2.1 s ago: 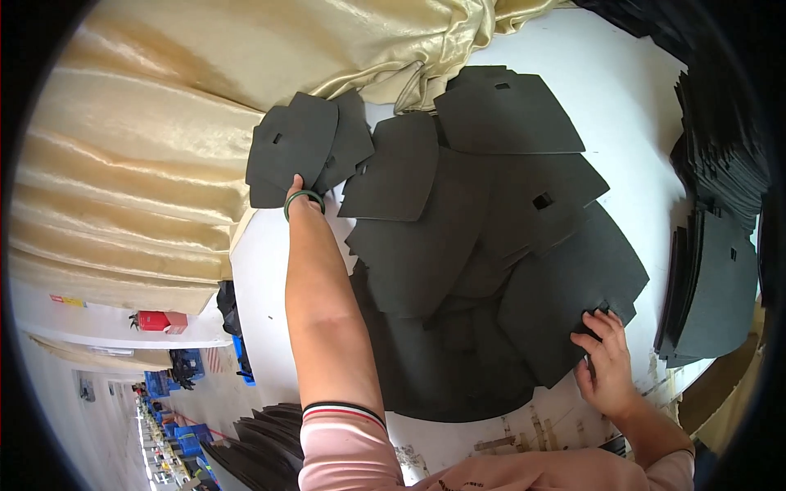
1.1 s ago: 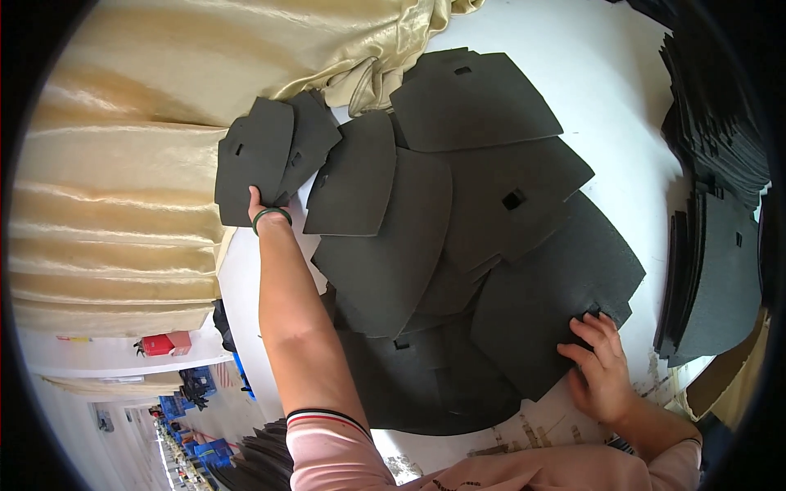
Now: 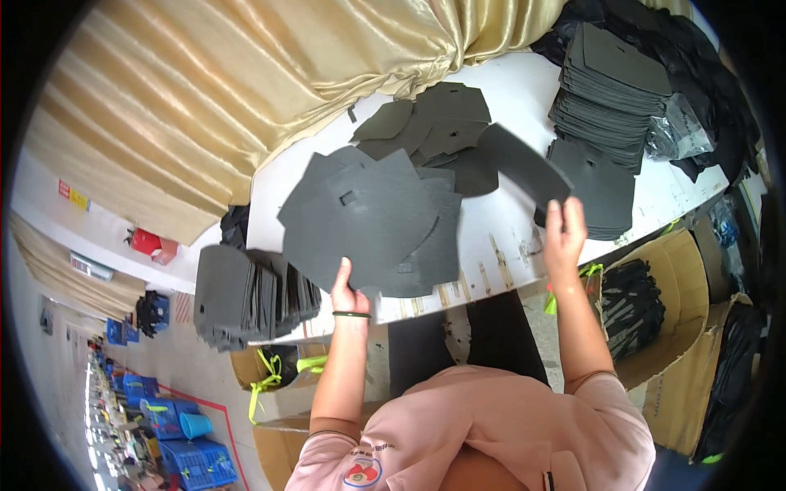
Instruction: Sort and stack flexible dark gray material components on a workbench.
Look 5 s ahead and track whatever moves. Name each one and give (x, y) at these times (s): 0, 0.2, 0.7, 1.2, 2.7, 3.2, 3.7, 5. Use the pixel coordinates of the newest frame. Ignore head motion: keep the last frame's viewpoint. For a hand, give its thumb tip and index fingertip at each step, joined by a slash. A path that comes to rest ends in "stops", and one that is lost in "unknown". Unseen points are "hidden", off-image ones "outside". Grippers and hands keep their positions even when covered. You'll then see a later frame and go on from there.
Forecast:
bunch of dark gray sheets: (362, 221) (404, 249) (409, 255) (413, 266) (346, 250) (378, 263) (354, 221) (430, 257)
dark gray sheet with slot: (526, 166) (547, 172) (463, 183) (434, 244) (465, 138) (378, 232) hidden hidden
left hand: (347, 257)/(352, 250) (390, 284)/(392, 277) (371, 294)/(392, 276) (393, 294)/(398, 278) (362, 304)/(344, 299) (427, 321)/(409, 286) (305, 272)/(311, 239) (398, 289)/(360, 244)
right hand: (554, 207)/(556, 199) (577, 227)/(577, 219) (479, 240)/(489, 231) (489, 207)/(488, 198) (508, 193)/(515, 184) (442, 256)/(440, 234) (431, 248)/(437, 209) (476, 277)/(492, 225)

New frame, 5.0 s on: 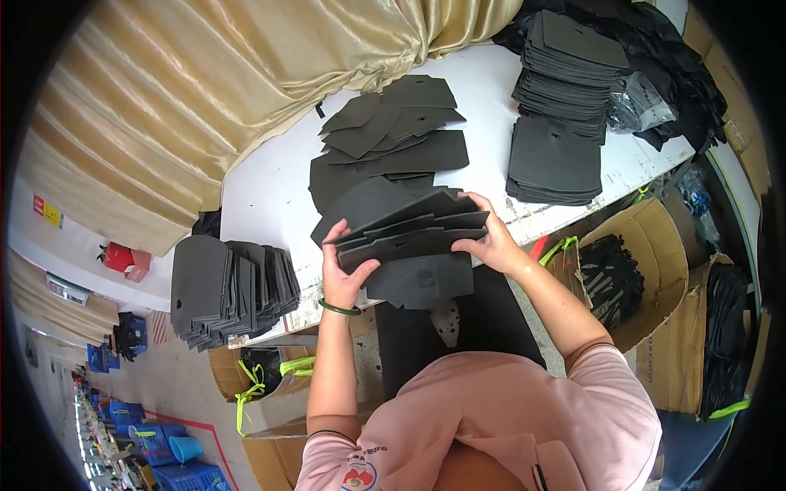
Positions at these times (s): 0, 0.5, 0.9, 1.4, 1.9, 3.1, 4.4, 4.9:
bunch of dark gray sheets: (409, 233) (408, 229) (389, 226) (391, 223) (396, 248) (396, 248) (427, 241) (412, 240)
left hand: (380, 264)/(339, 222) (374, 251)/(365, 238) (355, 241)/(345, 227) (366, 245)/(357, 226) (322, 264)/(325, 259) (335, 287)/(341, 288) (380, 239)/(383, 226) (359, 253)/(350, 255)
right hand: (457, 246)/(468, 193) (477, 188)/(471, 183) (558, 90)/(547, 73) (394, 220)/(384, 202) (512, 146)/(495, 105) (484, 101)/(482, 115) (477, 179)/(461, 162) (526, 212)/(522, 193)

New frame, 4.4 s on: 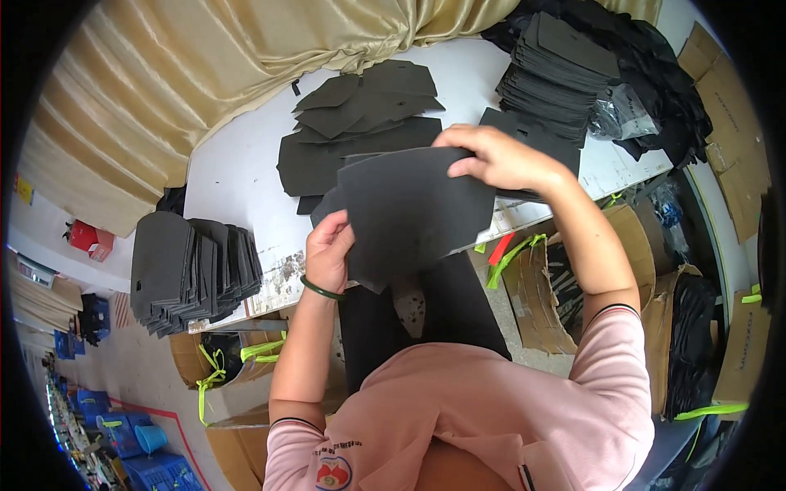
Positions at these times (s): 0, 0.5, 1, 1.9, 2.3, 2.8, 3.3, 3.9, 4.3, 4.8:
bunch of dark gray sheets: (399, 227) (379, 226) (372, 214) (363, 210) (362, 211) (359, 198) (379, 191) (359, 181) (522, 119) (534, 146)
bunch of dark gray sheets: (338, 150) (338, 150) (338, 150) (338, 150) (338, 150) (338, 150) (338, 150) (338, 150) (338, 150) (357, 151)
left hand: (351, 222)/(355, 209) (325, 237)/(315, 238) (347, 233)/(331, 213) (349, 241)/(328, 217) (341, 243)/(321, 220) (330, 228)/(319, 214) (330, 247)/(332, 225) (344, 232)/(343, 210) (327, 232)/(332, 233) (307, 181)/(323, 197)
right hand: (458, 167)/(443, 148) (501, 205)/(499, 186) (416, 198)/(424, 167) (414, 219)/(424, 184) (416, 223)/(428, 197) (532, 146)/(524, 135) (350, 261)/(348, 260) (401, 223)/(416, 181) (561, 113)/(559, 88) (403, 174)/(398, 135)

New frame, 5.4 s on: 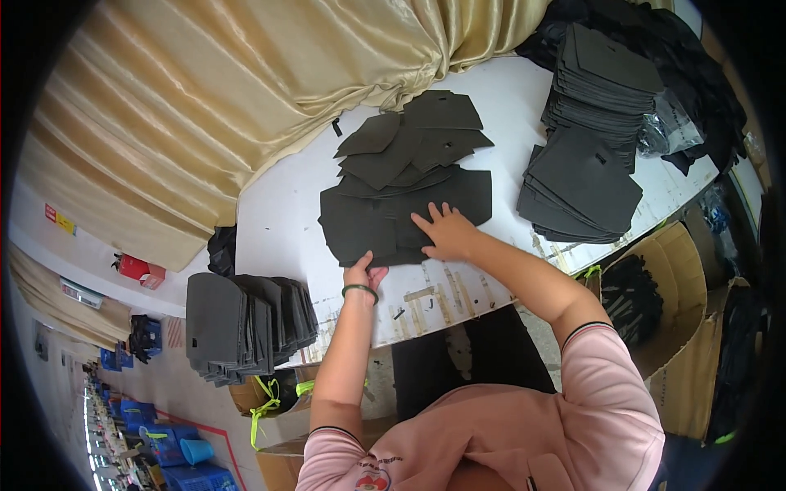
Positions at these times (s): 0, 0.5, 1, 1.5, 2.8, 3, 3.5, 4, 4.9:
bunch of dark gray sheets: (399, 221) (399, 264) (402, 265) (391, 263) (344, 252) (296, 232) (354, 211) (449, 249) (444, 257)
left hand: (370, 254)/(367, 250) (329, 297)/(315, 299) (364, 275)/(348, 271) (353, 268)/(360, 274) (331, 267)/(319, 257) (297, 276)/(274, 258) (324, 283)/(306, 252) (390, 287)/(370, 250) (394, 298)/(380, 268)
right hand: (429, 252)/(418, 215) (485, 243)/(496, 216) (453, 261)/(462, 242) (436, 230)/(450, 206) (425, 262)/(429, 244) (432, 259)/(433, 244) (479, 214)/(488, 174) (488, 231)/(504, 189) (490, 181)/(485, 166)

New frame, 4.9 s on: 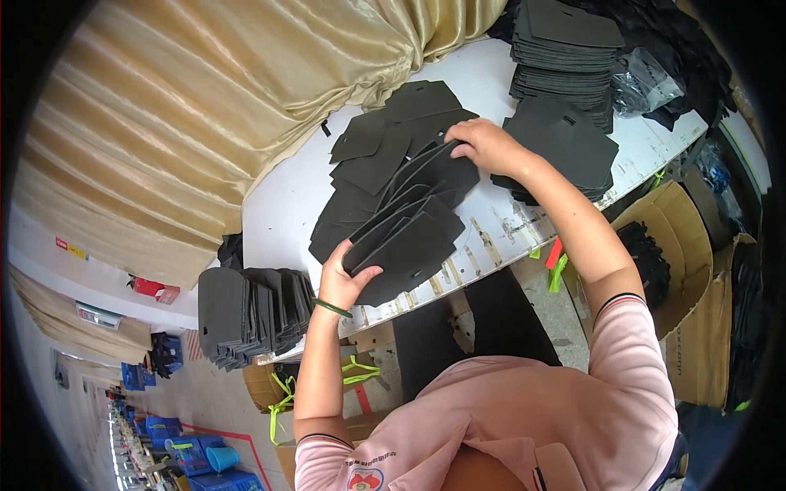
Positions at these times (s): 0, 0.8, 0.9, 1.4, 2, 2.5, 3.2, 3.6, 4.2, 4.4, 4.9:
bunch of dark gray sheets: (411, 221) (405, 243) (410, 239) (441, 231) (448, 241) (448, 227) (433, 217) (437, 218) (433, 205) (433, 208) (411, 228)
left hand: (382, 271)/(367, 245) (384, 275)/(359, 260) (384, 273)/(361, 259) (403, 279)/(385, 264) (414, 281)/(390, 250) (419, 259)/(406, 236) (418, 266)/(393, 233) (417, 263)/(395, 238) (415, 256)/(406, 244) (416, 250)/(405, 237) (408, 239)/(395, 223)
right hand: (459, 155)/(453, 142) (406, 190)/(390, 173) (428, 162)/(419, 147) (456, 134)/(456, 143) (472, 107)/(468, 125) (478, 165)/(476, 148) (473, 218)/(479, 187) (490, 224)/(493, 211) (486, 181)/(484, 172) (494, 146)/(492, 138) (582, 139)/(582, 108)

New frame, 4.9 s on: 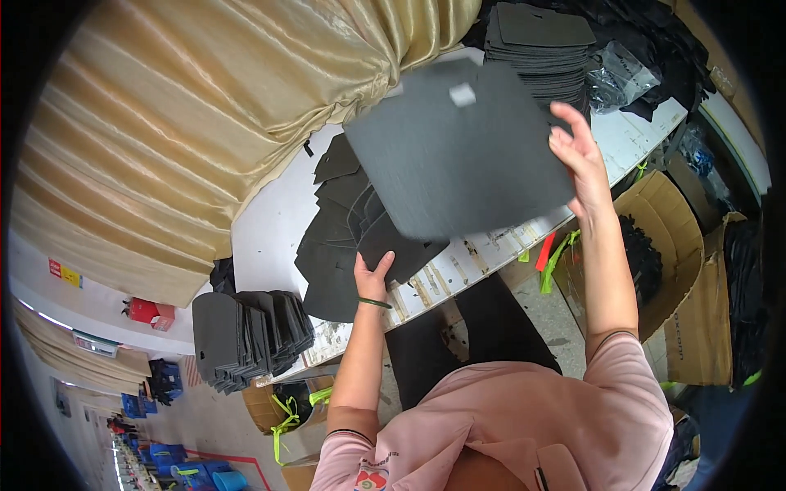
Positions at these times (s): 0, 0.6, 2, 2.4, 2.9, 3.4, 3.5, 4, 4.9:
bunch of dark gray sheets: (395, 243) (409, 212) (427, 236) (431, 240) (425, 235) (425, 243) (422, 236) (420, 238) (423, 229)
left hand: (393, 254)/(379, 239) (387, 259)/(378, 243) (412, 288)/(387, 255) (412, 273)/(387, 251) (410, 275)/(379, 251) (407, 274)/(359, 247) (406, 273)/(360, 247) (406, 265)/(360, 243) (415, 276)/(378, 249)
right hand: (557, 140)/(555, 109) (499, 213)/(502, 213) (413, 191)/(404, 182) (392, 255)/(359, 240) (455, 244)/(405, 182) (416, 212)/(409, 204) (412, 201)/(403, 200) (388, 212)/(366, 199) (449, 233)/(415, 180)

